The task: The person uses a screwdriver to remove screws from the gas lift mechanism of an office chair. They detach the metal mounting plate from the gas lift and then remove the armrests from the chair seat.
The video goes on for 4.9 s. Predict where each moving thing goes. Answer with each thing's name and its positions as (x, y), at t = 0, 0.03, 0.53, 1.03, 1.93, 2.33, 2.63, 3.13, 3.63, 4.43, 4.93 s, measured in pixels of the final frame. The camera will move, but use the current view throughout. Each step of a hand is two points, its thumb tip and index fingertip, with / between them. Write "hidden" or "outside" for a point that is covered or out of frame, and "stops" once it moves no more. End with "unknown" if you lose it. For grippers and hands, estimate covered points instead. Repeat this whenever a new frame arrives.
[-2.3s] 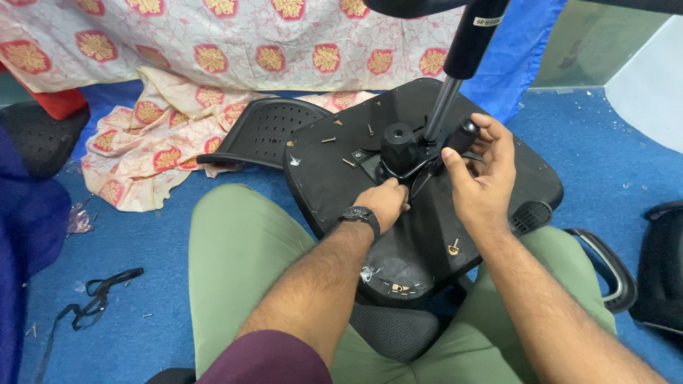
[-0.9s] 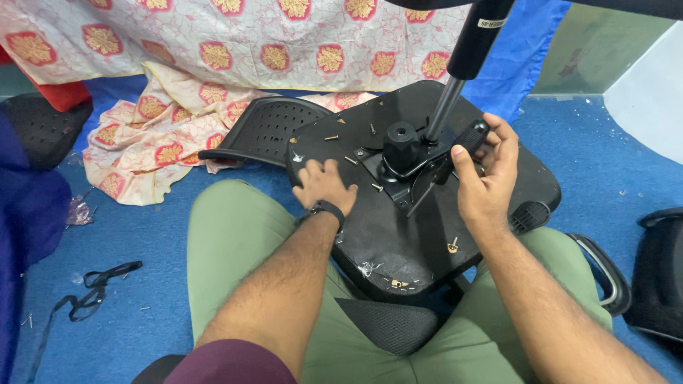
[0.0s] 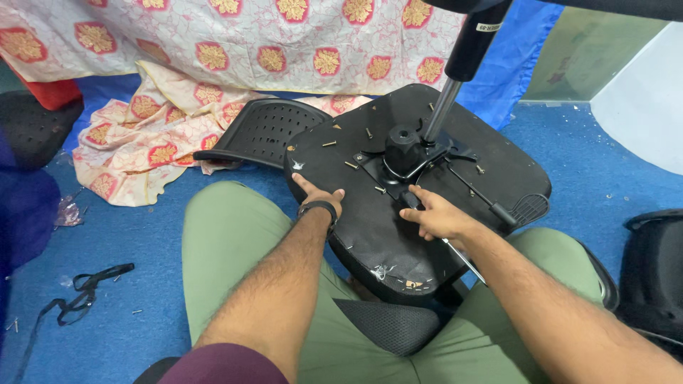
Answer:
black-handled screwdriver: (440, 235) (440, 234) (447, 219) (444, 202) (456, 191) (466, 185) (471, 187) (472, 196) (516, 193) (539, 171) (549, 195)
black office chair seat with gas lift: (417, 183) (417, 183) (413, 181) (412, 177) (415, 170) (412, 173) (413, 174) (417, 173) (409, 175) (414, 169) (427, 181)
left hand: (342, 193)/(290, 174) (342, 193)/(290, 175) (376, 228)/(346, 230) (400, 243)/(384, 242) (354, 196)/(319, 189) (363, 212)/(333, 193) (366, 209)/(332, 175) (378, 205)/(363, 178) (345, 174)/(313, 181) (332, 161)/(320, 189) (351, 175)/(330, 194)
right hand: (403, 213)/(414, 186) (403, 213)/(413, 186) (417, 208)/(428, 179) (425, 200)/(431, 170) (435, 194)/(440, 168) (442, 190)/(446, 163) (440, 187)/(442, 162) (442, 190)/(448, 162) (484, 178)/(503, 163) (506, 165)/(536, 187) (522, 188)/(545, 202)

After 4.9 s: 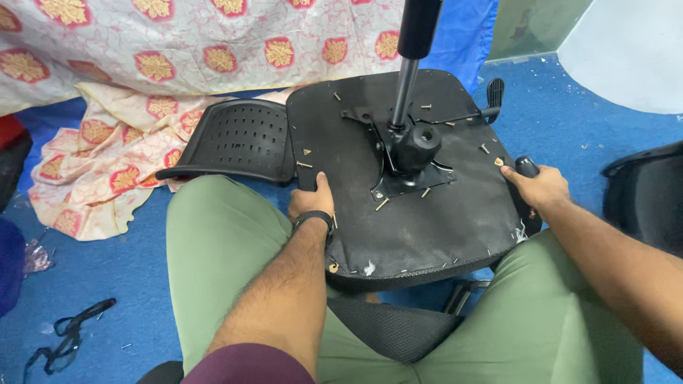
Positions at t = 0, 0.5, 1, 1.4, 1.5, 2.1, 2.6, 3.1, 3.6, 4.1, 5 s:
black-handled screwdriver: (528, 173) (523, 145) (421, 153) (398, 145) (398, 143) (397, 148) (394, 147) (393, 149) (389, 148) (386, 152) (394, 157)
black office chair seat with gas lift: (403, 173) (394, 183) stops
left hand: (323, 174)/(304, 197) (362, 160)/(364, 153) (405, 173)/(410, 152) (409, 162)/(402, 129) (409, 159)/(398, 123) (406, 163)/(396, 126) (399, 162)/(394, 123) (399, 162)/(393, 127) (401, 160)/(396, 128) (406, 164)/(397, 128) (408, 164)/(398, 144)
right hand: (501, 169)/(524, 181) (495, 138)/(522, 143) (397, 150)/(424, 134) (396, 142)/(421, 104) (394, 142)/(416, 103) (394, 148)/(410, 108) (394, 149)/(407, 110) (392, 151)/(403, 111) (396, 143)/(404, 111) (391, 144)/(400, 118) (389, 153)/(401, 131)

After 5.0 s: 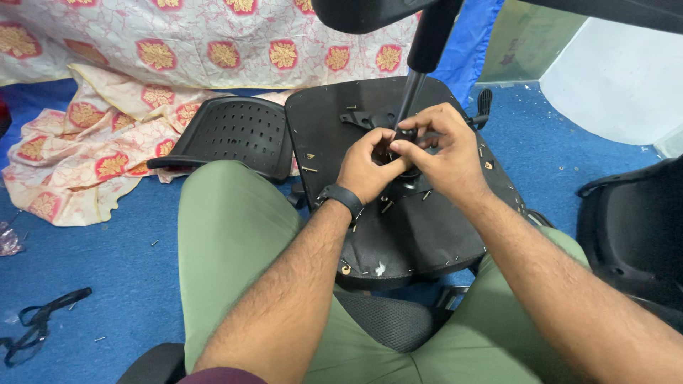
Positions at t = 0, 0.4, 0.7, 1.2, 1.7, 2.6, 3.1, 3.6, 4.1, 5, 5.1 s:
left hand: (411, 159)/(402, 140) (408, 166)/(397, 150) (402, 155)/(402, 128) (390, 152)/(396, 132) (410, 171)/(398, 140) (404, 170)/(395, 148) (404, 170)/(393, 150) (405, 168)/(394, 147) (406, 173)/(396, 148) (407, 168)/(398, 146) (408, 166)/(403, 140)
right hand: (396, 146)/(408, 127) (396, 148)/(410, 131) (400, 143)/(407, 120) (412, 138)/(421, 122) (391, 147)/(413, 131) (390, 159)/(398, 136) (398, 153)/(400, 130) (396, 152)/(406, 128) (395, 157)/(403, 132) (397, 152)/(408, 129) (401, 147)/(411, 124)

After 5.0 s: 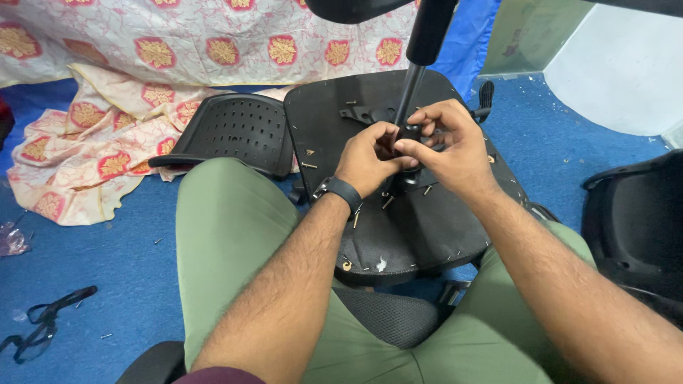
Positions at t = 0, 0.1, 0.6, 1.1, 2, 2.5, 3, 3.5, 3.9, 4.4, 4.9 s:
left hand: (412, 164)/(403, 140) (413, 162)/(409, 135) (411, 156)/(408, 130) (408, 158)/(409, 126) (410, 161)/(408, 130) (410, 158)/(407, 129) (412, 159)/(409, 129) (413, 158)/(411, 127) (412, 154)/(410, 125) (412, 153)/(407, 122) (414, 160)/(407, 128)
right hand: (402, 147)/(413, 124) (405, 142)/(417, 118) (406, 141)/(412, 120) (409, 140)/(416, 116) (404, 142)/(414, 115) (404, 138)/(413, 114) (409, 136)/(417, 113) (411, 136)/(419, 114) (408, 140)/(414, 118) stops

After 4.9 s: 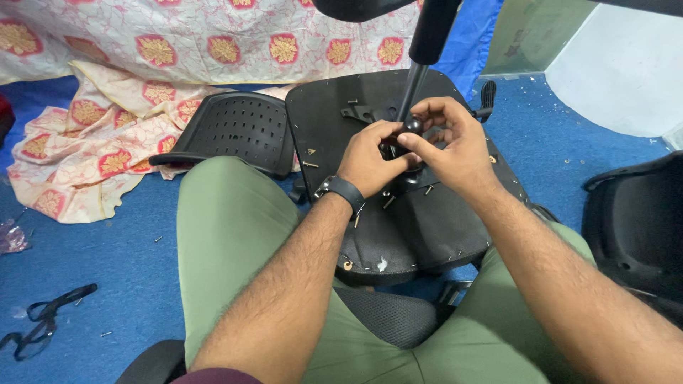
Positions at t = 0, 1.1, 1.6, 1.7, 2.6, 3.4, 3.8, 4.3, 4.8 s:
right hand: (405, 141)/(416, 118) (410, 140)/(418, 118) (410, 138)/(417, 117) (412, 136)/(419, 114) (410, 138)/(422, 112) (405, 142)/(418, 122) (404, 145)/(427, 128) (409, 141)/(417, 121) (406, 145)/(421, 126)

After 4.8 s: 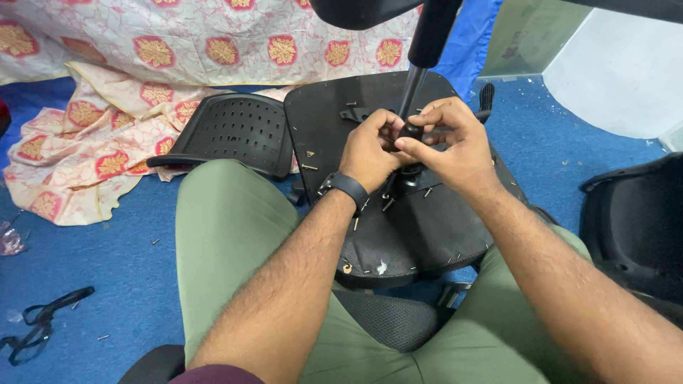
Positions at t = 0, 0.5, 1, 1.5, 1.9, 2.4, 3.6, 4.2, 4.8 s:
left hand: (416, 154)/(405, 129) (419, 154)/(408, 130) (419, 153)/(412, 129) (418, 151)/(410, 128) (415, 143)/(415, 115) (414, 148)/(410, 121) (417, 145)/(408, 119) (420, 150)/(412, 127) (418, 153)/(406, 135)
right hand: (405, 144)/(419, 125) (415, 140)/(417, 123) (418, 133)/(424, 117) (413, 133)/(420, 117) (414, 130)/(421, 114) (415, 129)/(428, 122) (412, 130)/(416, 113) (413, 133)/(418, 115) (410, 135)/(423, 117)

